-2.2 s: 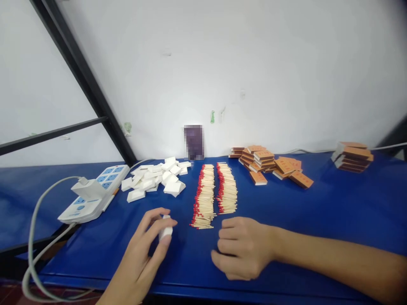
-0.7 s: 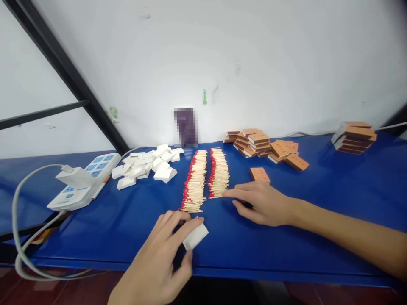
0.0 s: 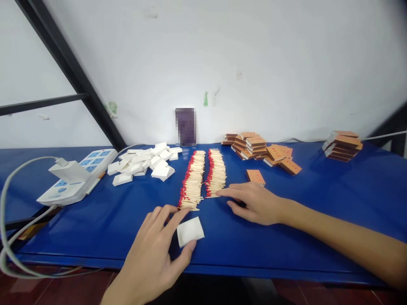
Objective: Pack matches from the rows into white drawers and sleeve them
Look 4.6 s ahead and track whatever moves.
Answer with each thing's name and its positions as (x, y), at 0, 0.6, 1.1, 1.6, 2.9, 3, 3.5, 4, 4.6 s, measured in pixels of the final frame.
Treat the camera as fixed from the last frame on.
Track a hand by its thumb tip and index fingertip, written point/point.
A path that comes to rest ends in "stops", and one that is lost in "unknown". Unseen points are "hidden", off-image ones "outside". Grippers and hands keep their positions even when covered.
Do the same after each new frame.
left hand: (189, 238)/(192, 210) (191, 235)/(191, 212) (192, 237)/(194, 214) (193, 238)/(193, 211) (188, 233)/(187, 212) (188, 233)/(188, 212) (189, 237)/(190, 212) (187, 248)/(190, 231) (192, 248)/(195, 226)
right hand: (230, 203)/(216, 197) (212, 216)/(199, 214) (207, 218)/(198, 218) (206, 215)/(196, 216) (206, 215)/(196, 216) (207, 215)/(198, 218) (208, 218)/(199, 220) (208, 216)/(203, 220) (207, 216)/(199, 219)

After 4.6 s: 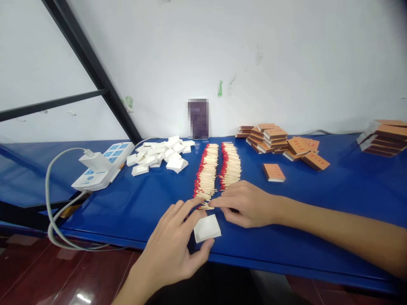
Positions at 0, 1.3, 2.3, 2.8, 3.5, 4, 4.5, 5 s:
left hand: (208, 237)/(211, 217) (209, 239)/(214, 221) (208, 238)/(213, 219) (208, 241)/(213, 224) (208, 241)/(214, 222) (207, 239)/(213, 220) (205, 236)/(205, 207) (204, 229)/(201, 201)
right hand: (223, 208)/(214, 210) (218, 205)/(222, 208) (221, 208)/(218, 209) (221, 211)/(216, 212) (221, 209)/(218, 212) (221, 210)/(215, 212) (224, 210)/(224, 216) (223, 213)/(215, 216)

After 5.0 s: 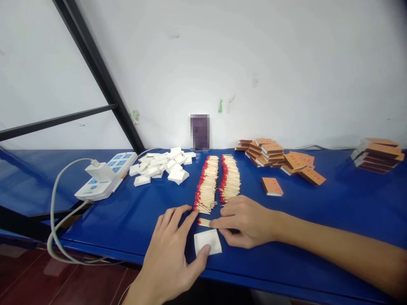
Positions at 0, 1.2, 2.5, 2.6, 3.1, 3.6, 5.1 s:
left hand: (204, 243)/(201, 214) (204, 242)/(202, 216) (204, 243)/(203, 218) (205, 243)/(203, 218) (205, 242)/(204, 219) (206, 243)/(207, 220) (206, 247)/(207, 233)
right hand: (222, 227)/(215, 230) (220, 227)/(209, 225) (219, 223)/(210, 220) (219, 222)/(210, 218) stops

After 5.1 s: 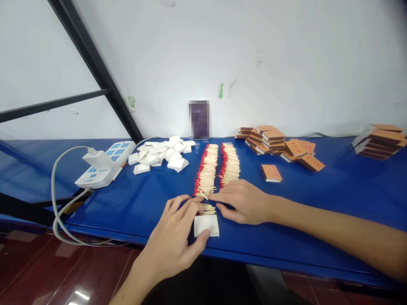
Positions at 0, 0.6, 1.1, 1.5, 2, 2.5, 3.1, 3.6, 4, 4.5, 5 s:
white matchbox drawer: (207, 225) (207, 227) (207, 227) (206, 227) (206, 225) (206, 226) (206, 226) (207, 225) (206, 241) (205, 238) (206, 237)
left hand: (205, 229)/(207, 216) (208, 234)/(210, 216) (205, 226)/(206, 212) (204, 225)/(206, 212) (204, 225)/(207, 206) (202, 222)/(201, 199) (206, 225)/(204, 197) (203, 235)/(204, 223) (203, 250)/(202, 241) (204, 247)/(197, 242) (207, 247)/(206, 233)
right hand: (218, 205)/(209, 201) (218, 206)/(207, 200) (218, 206)/(207, 203) (218, 205)/(207, 203) (218, 207)/(208, 205) (219, 207)/(206, 203) (219, 208)/(209, 207) (220, 208)/(212, 209) (217, 211)/(209, 207) (210, 216)/(210, 208) (210, 214)/(210, 209)

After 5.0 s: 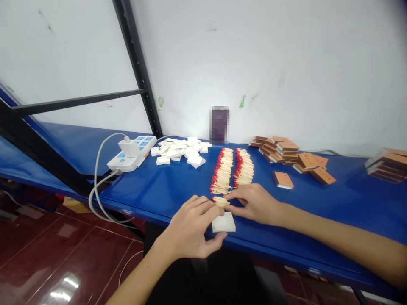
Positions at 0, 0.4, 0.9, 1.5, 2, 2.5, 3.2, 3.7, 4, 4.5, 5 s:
white matchbox drawer: (223, 223) (225, 222) (225, 219) (221, 216) (222, 217) (223, 221) (225, 219) (225, 217) stops
bunch of red-tipped matches: (221, 202) (221, 202) (222, 201) (223, 203) (222, 203) (224, 204) (225, 202) (225, 200) (225, 200) (226, 200) (225, 210)
left hand: (223, 232)/(223, 220) (224, 230)/(224, 217) (225, 227)/(231, 209) (223, 226)/(222, 208) (224, 226)/(223, 211) (226, 229)/(223, 216) (228, 227)/(225, 211) (228, 224)/(227, 209) (227, 223)/(227, 207) (227, 223)/(227, 206) (225, 224)/(225, 203)
right hand: (225, 206)/(225, 203) (226, 206)/(225, 203) (228, 203)/(224, 201) (228, 205)/(220, 196) (229, 204)/(224, 201) (228, 205)/(224, 203) (228, 203)/(228, 204) (228, 200)/(228, 202) (230, 200)/(231, 203) (230, 199)/(231, 202) (231, 210)/(230, 211)

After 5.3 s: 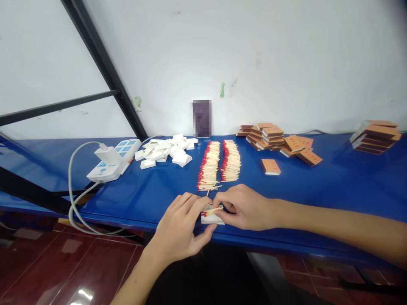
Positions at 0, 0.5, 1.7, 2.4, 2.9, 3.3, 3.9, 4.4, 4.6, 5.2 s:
white matchbox drawer: (212, 216) (213, 215) (211, 214) (213, 213) (215, 219) (215, 218) (212, 218) (208, 206) stops
bunch of red-tipped matches: (212, 212) (213, 215) (212, 216) (213, 216) (215, 223) (215, 222) (212, 222) (208, 210) stops
few loose red-tipped matches: hidden hidden hidden (214, 200) (214, 200) (215, 199) (211, 199) (214, 182) (213, 194) (209, 204)
left hand: (212, 221)/(212, 205) (213, 221)/(213, 209) (212, 219)/(212, 205) (213, 220)/(212, 202) (215, 227)/(215, 207) (213, 227)/(216, 206) (211, 225)/(208, 213) (205, 212)/(206, 200) (207, 212)/(207, 198) (209, 211)/(208, 196)
right hand: (217, 212)/(218, 213) (221, 217)/(223, 219) (215, 211)/(215, 216) (225, 195)/(218, 200) (224, 193)/(211, 193) (220, 197)/(212, 197) (218, 197)/(220, 198) (221, 182)/(222, 186) (219, 191)/(219, 193) (216, 205)/(214, 205)

